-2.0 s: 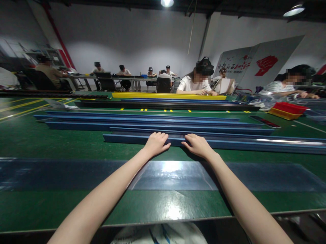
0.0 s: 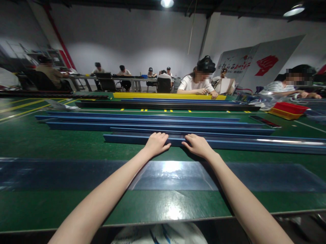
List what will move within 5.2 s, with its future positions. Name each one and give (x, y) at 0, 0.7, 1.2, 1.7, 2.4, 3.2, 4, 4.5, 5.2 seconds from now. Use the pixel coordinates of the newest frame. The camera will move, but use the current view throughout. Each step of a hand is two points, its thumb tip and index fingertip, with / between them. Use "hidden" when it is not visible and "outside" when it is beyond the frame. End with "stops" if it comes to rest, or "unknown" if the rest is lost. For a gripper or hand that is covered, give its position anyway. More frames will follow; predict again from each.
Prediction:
long blue channel rail: (225, 142) (224, 142) (225, 142) (225, 142) (226, 142) (223, 143) (220, 142) (219, 142) (215, 142)
left hand: (170, 144)/(166, 140) (170, 144)/(166, 140) (170, 144)/(166, 139) (170, 144)/(166, 140) (164, 141)/(162, 139) (164, 144)/(161, 141) (154, 145)/(150, 142) (149, 145)/(145, 142) (145, 144)/(145, 141)
right hand: (183, 143)/(186, 143) (183, 143)/(186, 143) (183, 143)/(186, 143) (183, 143)/(186, 143) (180, 143)/(181, 141) (184, 142)/(186, 144) (176, 143)/(180, 144) (162, 144)/(167, 143) (159, 144)/(162, 142)

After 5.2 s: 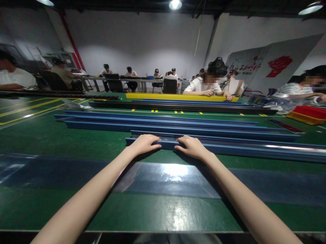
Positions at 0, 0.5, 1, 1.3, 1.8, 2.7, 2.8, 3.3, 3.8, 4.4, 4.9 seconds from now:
long blue channel rail: (239, 148) (240, 149) (234, 148) (232, 148) (227, 147) (221, 146) (221, 146) (221, 147) (221, 148) (220, 147) (217, 148)
left hand: (161, 146)/(160, 143) (160, 146)/(157, 143) (156, 145)/(152, 144) (153, 145)/(148, 143) (148, 145)/(144, 144) (145, 145)/(139, 144) (145, 145)/(139, 144) (145, 146)/(138, 144) (144, 146)/(136, 142) (145, 146)/(138, 144) (145, 145)/(141, 141)
right hand: (176, 147)/(177, 144) (176, 145)/(180, 146) (182, 146)/(186, 148) (181, 146)/(183, 147) (174, 146)/(174, 144) (165, 144)/(167, 145) (165, 144)/(167, 145) (164, 145)/(167, 146) (165, 145)/(166, 145) stops

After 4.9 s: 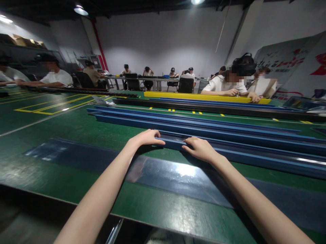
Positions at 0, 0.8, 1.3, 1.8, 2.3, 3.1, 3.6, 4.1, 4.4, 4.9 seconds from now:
long blue channel rail: (249, 155) (246, 153) (245, 154) (242, 153) (252, 154) (283, 161) (281, 158) (263, 156) (253, 155) (243, 152)
left hand: (165, 144)/(160, 139) (164, 143)/(159, 138) (162, 145)/(157, 140) (157, 145)/(152, 142) (167, 146)/(161, 143) (207, 155)/(202, 150) (205, 152)/(201, 149) (186, 146)/(184, 145) (179, 146)/(178, 144) (194, 146)/(193, 143)
right hand: (183, 146)/(184, 146) (179, 146)/(180, 144) (176, 146)/(178, 145) (172, 144)/(174, 145) (183, 145)/(184, 144) (223, 153)/(226, 155) (219, 150)/(219, 151) (213, 151)/(212, 148) (229, 153)/(229, 153) (208, 147)/(209, 146)

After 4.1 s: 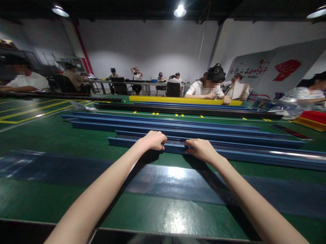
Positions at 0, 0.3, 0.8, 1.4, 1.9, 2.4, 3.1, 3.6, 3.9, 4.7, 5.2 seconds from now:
long blue channel rail: (224, 150) (217, 151) (211, 149) (204, 147) (196, 145) (184, 144) (175, 140) (174, 140) (177, 140) (179, 131) (180, 131)
left hand: (163, 148)/(161, 146) (156, 148)/(156, 147) (171, 146)/(170, 144) (156, 143)/(156, 143) (172, 146)/(172, 142) (169, 144)/(170, 142) (169, 137)/(163, 137) (162, 131)/(160, 131) (161, 130)/(159, 130) (158, 123)/(156, 124) (159, 124)/(156, 125)
right hand: (187, 151)/(186, 148) (200, 151)/(201, 151) (183, 147)/(184, 146) (199, 148)/(202, 147) (190, 144)/(192, 144) (196, 147)/(197, 145) (207, 143)/(210, 142) (205, 138)/(206, 135) (203, 135)/(205, 135) (196, 126)/(197, 128) (198, 128)/(198, 128)

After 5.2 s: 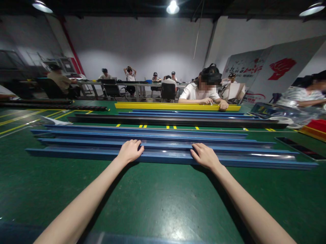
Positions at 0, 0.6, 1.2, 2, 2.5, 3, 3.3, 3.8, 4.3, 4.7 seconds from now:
long blue channel rail: (168, 155) (160, 160) stops
long blue channel rail: (149, 136) (149, 136) (150, 138) (159, 128) (140, 140) (136, 150) (131, 157) (128, 162) (127, 163) (128, 165)
left hand: (142, 146)/(140, 146) (147, 140)/(146, 139) (161, 140)/(160, 130) (159, 135)/(158, 122) (151, 159)/(152, 137) (145, 178)/(149, 151) (141, 186)/(146, 156) (141, 190)/(144, 162) (157, 193)/(158, 163) (195, 177)/(191, 170)
right hand: (191, 150)/(191, 148) (190, 143)/(195, 146) (179, 140)/(179, 132) (181, 132)/(187, 120) (181, 154)/(186, 138) (179, 172)/(186, 154) (174, 182)/(182, 161) (171, 189)/(178, 169) (177, 187)/(180, 168) (211, 171)/(211, 172)

